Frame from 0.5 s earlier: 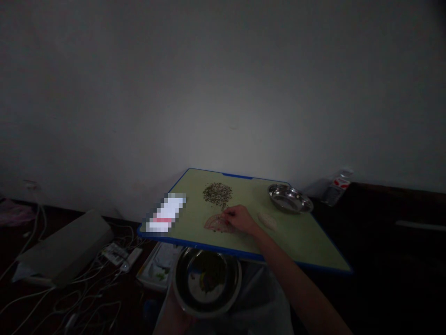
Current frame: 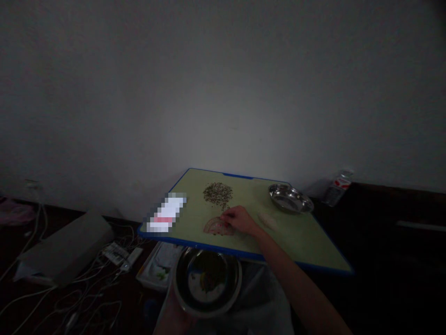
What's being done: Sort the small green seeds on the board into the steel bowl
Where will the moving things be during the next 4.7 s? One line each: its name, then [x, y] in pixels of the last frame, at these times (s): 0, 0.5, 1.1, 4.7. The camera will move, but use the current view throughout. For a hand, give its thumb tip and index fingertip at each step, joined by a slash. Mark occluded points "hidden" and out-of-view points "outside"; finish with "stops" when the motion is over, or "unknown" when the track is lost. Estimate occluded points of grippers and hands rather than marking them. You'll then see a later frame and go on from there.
clear pink plastic protractor: [218, 226] [224, 223] [240, 233] [236, 232]
right hand: [221, 219]/[221, 227] [226, 217]/[230, 224] [245, 227]/[245, 236] [242, 225]/[241, 236]

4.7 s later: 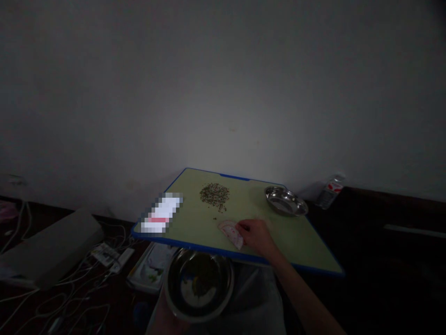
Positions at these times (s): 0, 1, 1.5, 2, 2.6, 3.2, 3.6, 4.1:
clear pink plastic protractor: [232, 234] [251, 216] [217, 208] [217, 214] [218, 213] [216, 218] [213, 222] [208, 240]
small cluster of green seeds: [215, 219] [215, 219] [215, 219] [216, 220] [215, 225] [213, 229] [213, 231] hidden
left hand: [174, 276]/[185, 269] [178, 273]/[191, 255] [177, 264]/[190, 253] unknown
right hand: [238, 227]/[236, 237] [256, 210]/[252, 215] [223, 203]/[220, 207] [222, 207]/[218, 212] [223, 207]/[220, 214] [222, 210]/[219, 216] [220, 214]/[216, 219] [216, 231]/[211, 238]

